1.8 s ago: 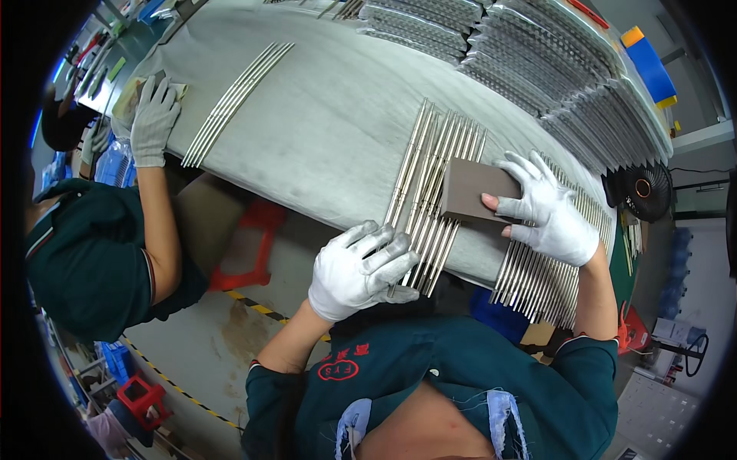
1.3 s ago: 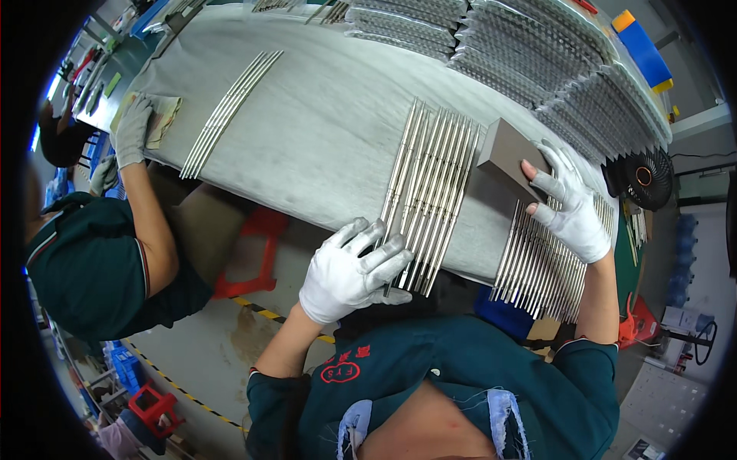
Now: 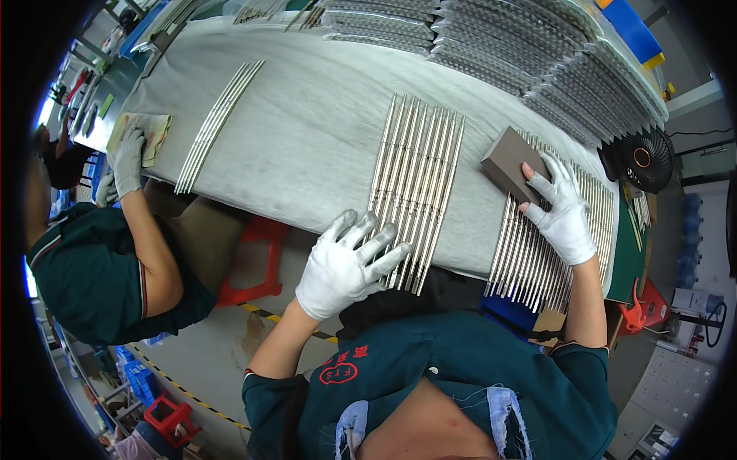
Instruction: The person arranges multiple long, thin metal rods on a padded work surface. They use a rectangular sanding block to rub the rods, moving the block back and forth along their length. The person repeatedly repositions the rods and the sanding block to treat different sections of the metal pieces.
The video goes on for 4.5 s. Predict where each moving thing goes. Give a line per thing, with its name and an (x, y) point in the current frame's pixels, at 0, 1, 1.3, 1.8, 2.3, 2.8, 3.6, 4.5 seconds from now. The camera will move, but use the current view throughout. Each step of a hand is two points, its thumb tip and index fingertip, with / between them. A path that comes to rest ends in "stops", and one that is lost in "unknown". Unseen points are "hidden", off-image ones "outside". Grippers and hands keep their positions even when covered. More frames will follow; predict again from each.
brown rectangular sanding block: (516, 167) (403, 133) (409, 133) (442, 138) (469, 147) (540, 177) (542, 177) (441, 161)
left hand: (377, 281)/(403, 240) (396, 291)/(399, 258) (402, 291)/(400, 259) (402, 288)/(401, 253) (402, 291)/(402, 253) (393, 311)/(402, 229) (400, 282)/(419, 243) (417, 309)/(425, 271)
right hand: (523, 208)/(523, 168) (436, 173)/(411, 140) (444, 171)/(418, 137) (472, 170)/(447, 137) (494, 181)/(471, 141) (534, 232)/(535, 175) (540, 212)/(550, 155) (469, 192)/(444, 162)

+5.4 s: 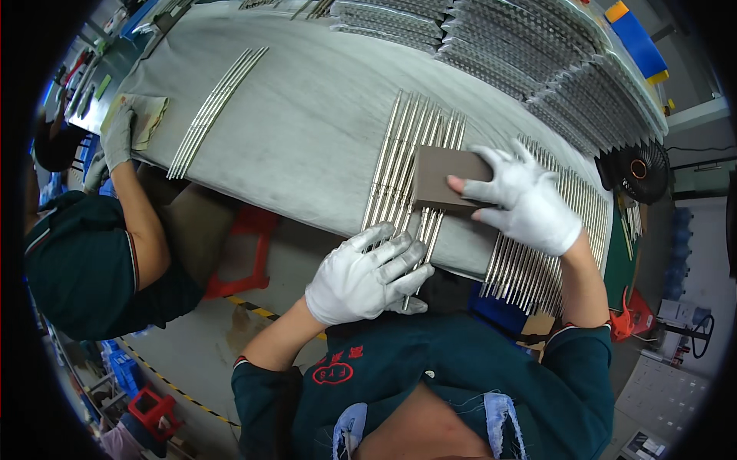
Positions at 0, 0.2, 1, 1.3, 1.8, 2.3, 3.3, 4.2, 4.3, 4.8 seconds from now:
brown rectangular sanding block: (451, 181) (460, 178) (485, 178) (456, 191) (546, 172) (549, 196) stops
bunch of thin metal rods: (408, 193) (407, 194) (408, 193) (406, 193) (413, 190) (411, 189) (390, 178) (393, 176) (385, 175) (417, 185)
left hand: (417, 309)/(426, 268) (418, 308)/(424, 268) (413, 307)/(422, 266) (418, 307)/(429, 263) (404, 303)/(416, 255) (400, 299)/(416, 246) (320, 226)/(318, 197) stops
right hand: (476, 213)/(452, 178) (478, 214)/(452, 180) (504, 215)/(482, 180) (476, 228)/(448, 195) (553, 217)/(550, 173) (467, 271)/(460, 218) (360, 245)/(336, 197) (366, 247)/(338, 201) (353, 243)/(326, 197) (423, 259)/(395, 216)

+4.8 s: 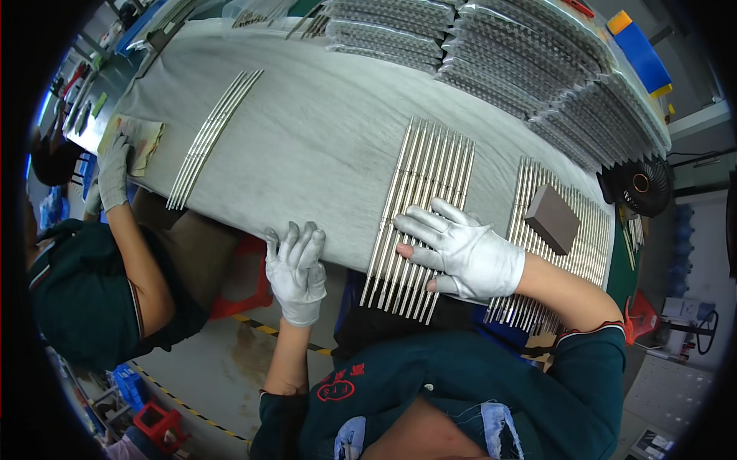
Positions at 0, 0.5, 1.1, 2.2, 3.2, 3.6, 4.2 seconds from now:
brown rectangular sanding block: (552, 219) (552, 219) (552, 219) (551, 202) (538, 178) (397, 165) (435, 166)
bunch of thin metal rods: (421, 214) (402, 208) (425, 216) (423, 217) (429, 221) stops
left hand: (320, 258)/(320, 229) (338, 268)/(330, 231) (397, 324)/(390, 263) (373, 279)/(395, 256) (385, 317)/(397, 273) (393, 327)/(399, 280) (392, 322)/(397, 278)
right hand: (428, 287)/(400, 246) (384, 272)/(356, 231) (430, 286)/(403, 245) (548, 244)/(570, 193) (546, 206)/(558, 162) (443, 186)/(414, 145) (470, 186)/(446, 146)

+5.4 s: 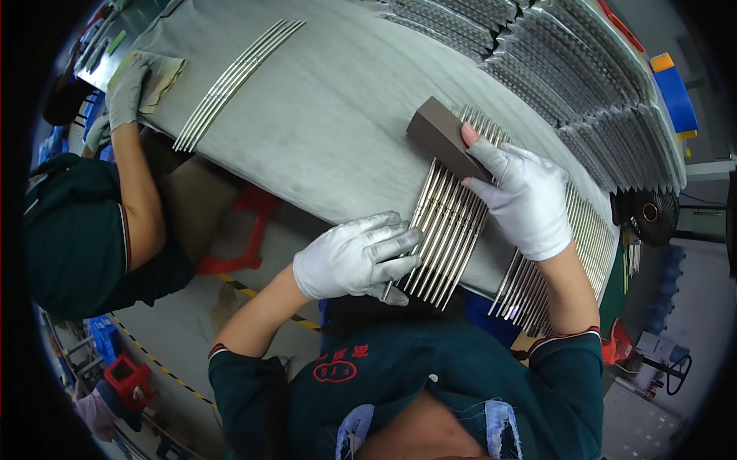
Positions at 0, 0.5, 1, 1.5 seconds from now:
brown rectangular sanding block: (449, 140) (481, 115) (475, 149) (439, 142)
right hand: (479, 189)/(469, 135) (498, 167)/(501, 105) (498, 170)/(476, 133) (475, 172)/(453, 129)

